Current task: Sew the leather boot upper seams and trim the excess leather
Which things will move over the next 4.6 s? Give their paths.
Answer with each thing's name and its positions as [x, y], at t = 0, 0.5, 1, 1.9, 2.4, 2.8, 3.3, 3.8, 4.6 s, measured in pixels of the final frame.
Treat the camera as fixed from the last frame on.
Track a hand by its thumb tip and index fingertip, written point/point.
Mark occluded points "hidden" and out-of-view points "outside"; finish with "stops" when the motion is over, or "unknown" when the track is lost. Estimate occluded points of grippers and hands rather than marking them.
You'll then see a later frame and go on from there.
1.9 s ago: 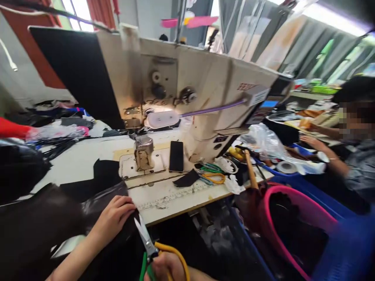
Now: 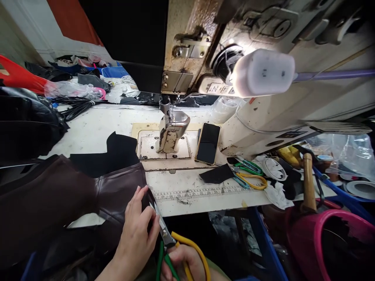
scissors with yellow and green handles: [169, 241] [167, 233] [165, 229] [155, 231] [152, 220] [153, 212] [147, 202] [173, 178] [146, 174]
brown leather boot upper with black lining: [94, 197] [95, 195] [98, 194] [96, 194] [95, 194] [94, 196] [91, 196] [95, 195] [116, 213]
left hand: [153, 213]/[153, 223] [153, 222]/[153, 231] [144, 231]/[141, 242] [144, 204]/[145, 213] [142, 206]/[143, 215] [140, 208]/[141, 217] [137, 211]/[135, 221] [124, 248]/[127, 240] [113, 196]/[120, 196]
right hand: [171, 257]/[167, 275] [174, 247]/[173, 267] [170, 236]/[172, 256] [152, 250]/[153, 258] [146, 231]/[139, 243] [149, 216]/[140, 237] [142, 214]/[142, 231] [156, 191]/[166, 194] [149, 191]/[152, 185]

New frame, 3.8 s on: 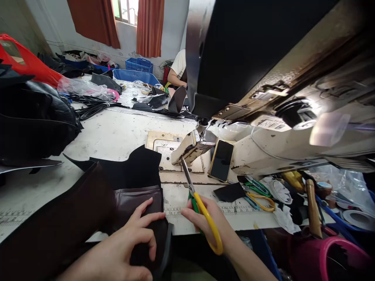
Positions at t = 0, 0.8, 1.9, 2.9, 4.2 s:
scissors with yellow and green handles: [194, 195] [164, 187] [211, 207] [197, 201] [182, 202]
brown leather boot upper with black lining: [112, 208] [135, 229] [145, 223] [145, 220] [142, 213]
left hand: [145, 272]/[149, 262] [133, 210]/[138, 210] [176, 197]/[176, 203] [178, 195]/[176, 199] [177, 185]/[172, 187]
right hand: [179, 209]/[186, 211] [166, 206]/[171, 200] [224, 207]/[224, 206] [206, 202]/[207, 200] [193, 204]/[192, 200]

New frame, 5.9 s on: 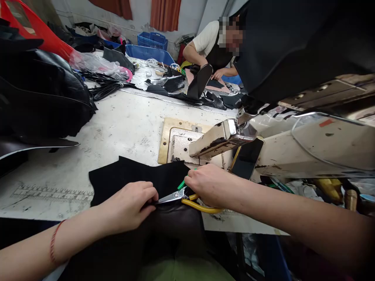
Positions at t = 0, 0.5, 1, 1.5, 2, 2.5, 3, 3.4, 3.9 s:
scissors with yellow and green handles: [183, 195] [183, 197] [178, 199] [173, 199] [170, 200] [157, 201] [145, 202] [149, 198] [151, 194]
brown leather boot upper with black lining: [149, 222] [141, 228] [135, 226] [133, 225] [131, 224] [123, 226] [119, 226] [118, 227] [117, 228]
left hand: [148, 205]/[153, 207] [150, 206]/[151, 209] [150, 202]/[147, 208] [149, 199]/[147, 206] [149, 198]/[148, 205] [144, 190]/[139, 195] [140, 176]/[137, 180] [85, 236]/[97, 219] [87, 220]/[103, 211]
right hand: [200, 188]/[195, 188] [199, 198]/[196, 194] [196, 197]/[192, 195] [189, 193]/[185, 192] [184, 199]/[182, 194] [171, 199]/[168, 194] [160, 202]/[157, 195] [166, 197]/[162, 195] [170, 194]/[162, 192]

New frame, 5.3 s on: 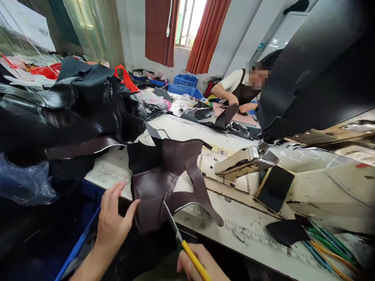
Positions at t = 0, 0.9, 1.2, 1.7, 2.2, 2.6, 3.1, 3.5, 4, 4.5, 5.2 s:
scissors with yellow and green handles: [181, 240] [196, 250] [190, 244] [187, 247] [177, 244] [171, 242] [167, 240] [168, 240] [162, 233] [160, 224] [163, 224]
brown leather boot upper with black lining: [167, 178] [169, 171] [169, 171] [169, 169] [170, 170] [170, 169] [171, 166] [169, 168] stops
left hand: [137, 198]/[130, 180] [161, 215]/[164, 219] [160, 216]/[164, 217] [158, 225]/[167, 226] [155, 228]/[163, 229] [154, 230]/[162, 233] [153, 224]/[158, 228] [150, 210]/[149, 214] [154, 220]/[153, 224] [150, 224]/[144, 230] [145, 199]/[144, 205]
right hand: [179, 250]/[179, 266] [198, 245]/outside [191, 240]/[204, 280] [185, 250]/outside [178, 243]/outside [180, 235]/outside [172, 237]/outside [173, 237]/outside [172, 229]/[160, 275] [163, 218]/[159, 255] [165, 223]/[167, 258]

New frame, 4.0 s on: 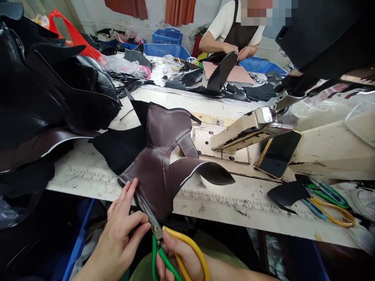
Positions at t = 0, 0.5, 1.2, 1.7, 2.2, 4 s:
scissors with yellow and green handles: [158, 232] [155, 222] [157, 223] [156, 225] [142, 220] hidden
brown leather boot upper with black lining: [155, 156] [157, 156] [155, 159] [154, 163] [152, 163] [162, 157]
left hand: [145, 222]/[145, 226] [140, 230]/[135, 238] [130, 201]/[131, 208] [129, 213]/[130, 219] [129, 218]/[127, 229] [131, 182]/[122, 177]
right hand: [168, 228]/[162, 276] [158, 214]/[157, 258] [158, 224]/[166, 259] [160, 218]/[165, 259] [146, 214]/[144, 253] unknown

